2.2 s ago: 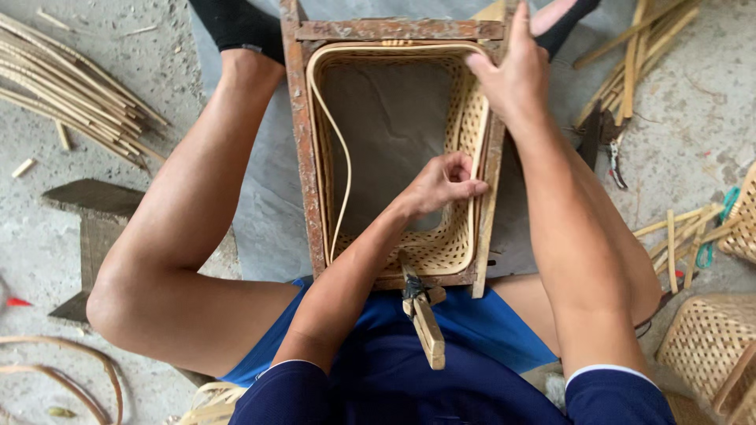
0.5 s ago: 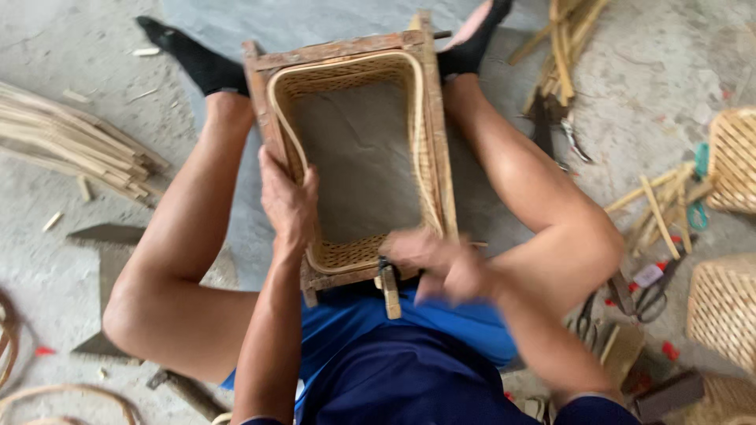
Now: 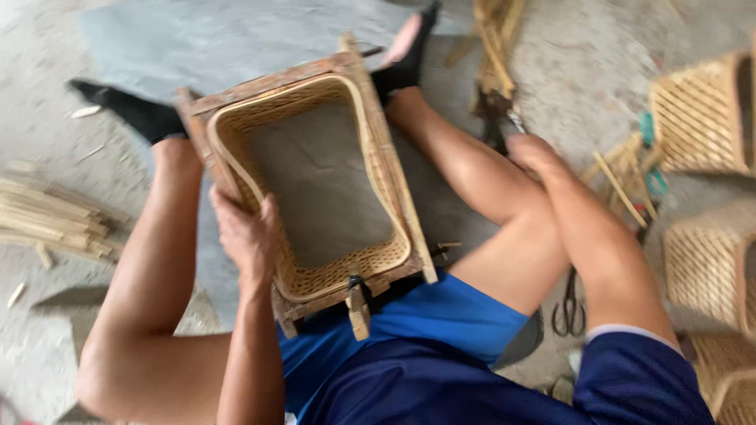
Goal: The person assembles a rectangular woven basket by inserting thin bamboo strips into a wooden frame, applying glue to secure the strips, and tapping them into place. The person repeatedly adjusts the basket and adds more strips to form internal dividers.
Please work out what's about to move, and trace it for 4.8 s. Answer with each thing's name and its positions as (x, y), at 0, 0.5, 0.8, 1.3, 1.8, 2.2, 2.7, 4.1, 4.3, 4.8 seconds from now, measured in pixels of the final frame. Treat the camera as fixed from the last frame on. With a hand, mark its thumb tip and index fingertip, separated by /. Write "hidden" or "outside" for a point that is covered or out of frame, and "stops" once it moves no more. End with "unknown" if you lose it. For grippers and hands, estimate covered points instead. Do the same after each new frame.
long knife with wooden handle: (494, 130) (434, 87) (455, 115) (470, 93) (506, 132) stops
wooden clamp with black band: (358, 305) (358, 305) (358, 305) (358, 305) (358, 305) (362, 304) (468, 131) (504, 92) stops
left hand: (267, 200)/(215, 183) (264, 195)/(205, 183) (263, 195)/(205, 182) (268, 189)/(205, 178) (266, 179)/(209, 174) (260, 179)/(214, 176) (249, 175)/(208, 168) (376, 132)/(362, 114) (375, 130)/(359, 109) (349, 166)/(347, 155)
right hand: (498, 156)/(502, 144) (429, 102)/(430, 70) (414, 107)/(395, 75) (449, 88)/(447, 54) (440, 179)/(419, 152) (353, 348)/(338, 308) (452, 157)/(490, 94) (394, 202)/(392, 168) (388, 202)/(393, 167) (446, 175)/(445, 155)

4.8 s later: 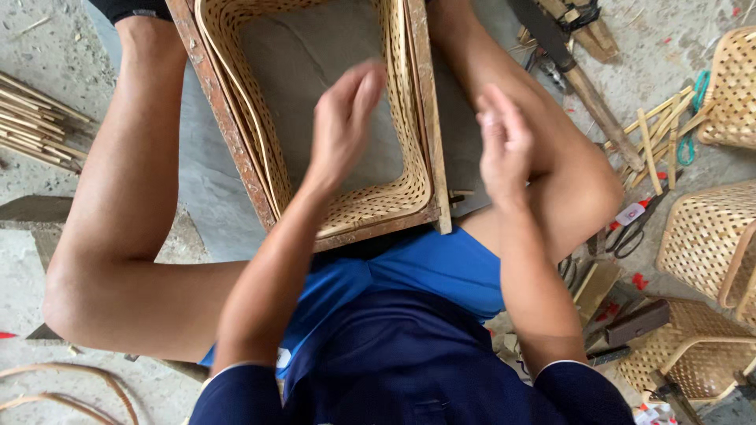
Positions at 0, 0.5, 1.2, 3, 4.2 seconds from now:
woven basket in wooden frame: (325, 112) (343, 144) (343, 162) (326, 138) (343, 140)
long knife with wooden handle: (573, 73) (573, 73) (573, 73) hidden (498, 268)
left hand: (375, 87)/(371, 72) (352, 242)/(343, 222) (350, 231)/(351, 219) (354, 239)/(341, 227) (360, 222)/(350, 219)
right hand: (487, 113)/(489, 87) (378, 239)/(368, 218) (376, 225)/(371, 218) unknown

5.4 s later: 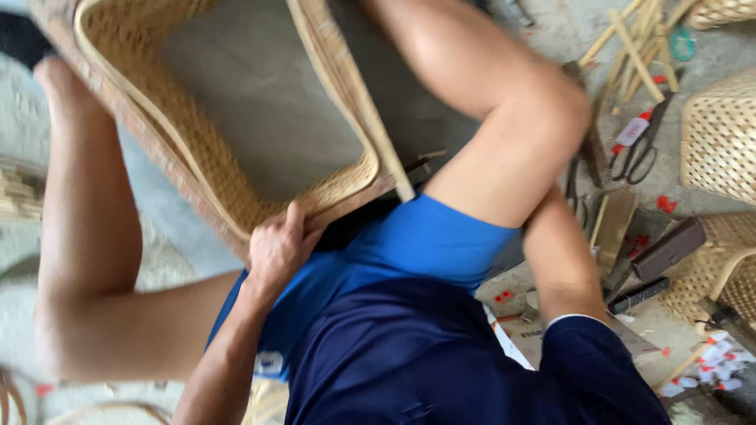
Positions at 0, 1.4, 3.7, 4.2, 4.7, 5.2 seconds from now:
woven basket in wooden frame: (236, 106) (237, 114) (269, 128) (241, 78) (227, 96) (226, 111)
thin bamboo stick: hidden (670, 52) hidden (285, 64) (259, 86) (267, 106)
left hand: (320, 232)/(303, 212) (301, 249)/(288, 231) (325, 223)/(308, 213) (324, 217)/(305, 205) (322, 195)/(319, 193) (303, 233)/(294, 217)
right hand: (506, 87)/(513, 75) (641, 28)/(660, 29) unknown

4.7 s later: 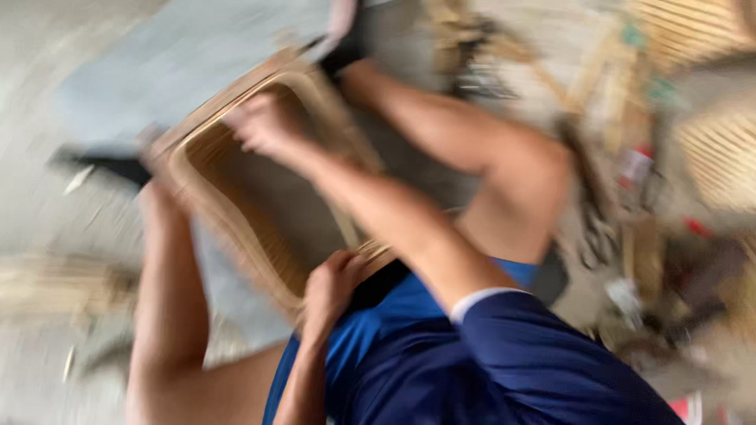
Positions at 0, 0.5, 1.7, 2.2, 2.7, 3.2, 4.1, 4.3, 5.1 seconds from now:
woven basket in wooden frame: (278, 189) (303, 199) (296, 202) (295, 208) (292, 207) (273, 174) (278, 180) (283, 181) (310, 204)
thin bamboo stick: hidden hidden hidden hidden hidden (290, 173) (289, 172) (282, 177) (305, 209)
left hand: (358, 256)/(355, 256) (345, 294)/(335, 281) (352, 289)/(332, 267) (354, 285)/(341, 270) (354, 284)/(340, 270) (353, 282)/(340, 263) (342, 258)/(340, 262) (341, 262)/(335, 265) (320, 297)/(314, 295)
right hand: (216, 112)/(231, 126) (315, 92)/(320, 81) (532, 63)/(526, 78) unknown

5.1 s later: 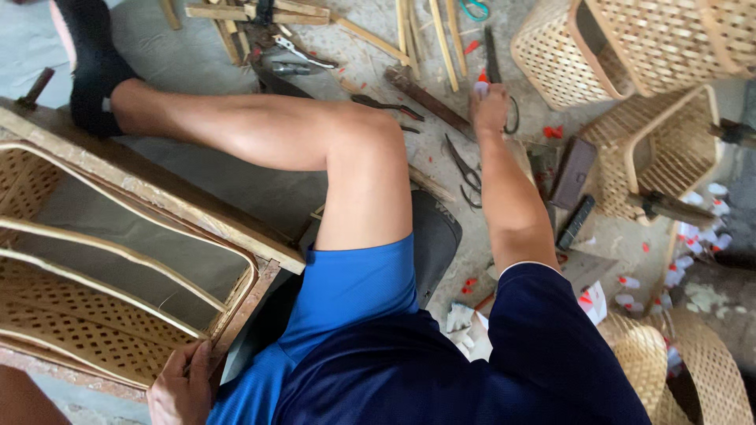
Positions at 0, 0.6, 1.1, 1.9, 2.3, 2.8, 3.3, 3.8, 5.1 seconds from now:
woven basket in wooden frame: (106, 266) (102, 275) (102, 275) (102, 269) (119, 270) (145, 266) (137, 267) (113, 227) (35, 247)
dark flat wooden bar: (430, 103) hidden hidden (442, 105) (477, 52) (277, 255) (269, 222) (207, 344) hidden
small glue bottle with red nozzle: (482, 87) (453, 83) (447, 84) (451, 90) stops
left hand: (205, 345)/(200, 344) (165, 352)/(163, 344) (127, 364)/(118, 351) (138, 346)/(130, 342) (127, 319)/(64, 321) (121, 301)/(74, 313) (118, 300)/(72, 309) (101, 270)/(25, 285) (95, 289)/outside
right hand: (473, 77)/(486, 77) (442, 70)/(455, 49) (440, 72)/(438, 55) (430, 110)/(442, 101) (471, 61)/(483, 37) (253, 266)/(239, 234) (252, 245)/(241, 213) (200, 358)/(146, 352) unknown

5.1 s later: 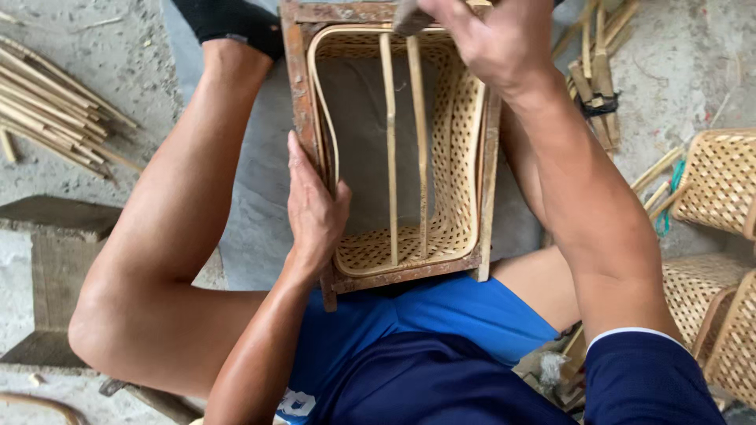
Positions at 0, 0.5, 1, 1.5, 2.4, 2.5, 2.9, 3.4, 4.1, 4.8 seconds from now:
woven basket in wooden frame: (396, 148) (387, 153) (392, 171) (363, 158) (411, 190) (412, 191) (413, 192) (415, 202) (403, 211) (400, 214)
dark flat wooden bar: hidden (512, 57) (579, 278) (545, 312) hidden hidden hidden hidden hidden hidden
small glue bottle with red nozzle: (621, 285) (621, 285) (621, 285) (624, 289) (439, 273) (434, 274) (428, 274) (456, 278) (471, 283) (517, 279)
left hand: (337, 182)/(286, 134) (333, 185)/(283, 139) (329, 199)/(308, 173) (295, 191)/(285, 171) (333, 167)/(324, 151) (334, 166)/(326, 155) (336, 165)/(326, 160) (332, 165)/(327, 169) (325, 175)/(313, 170) (329, 178)/(314, 167)

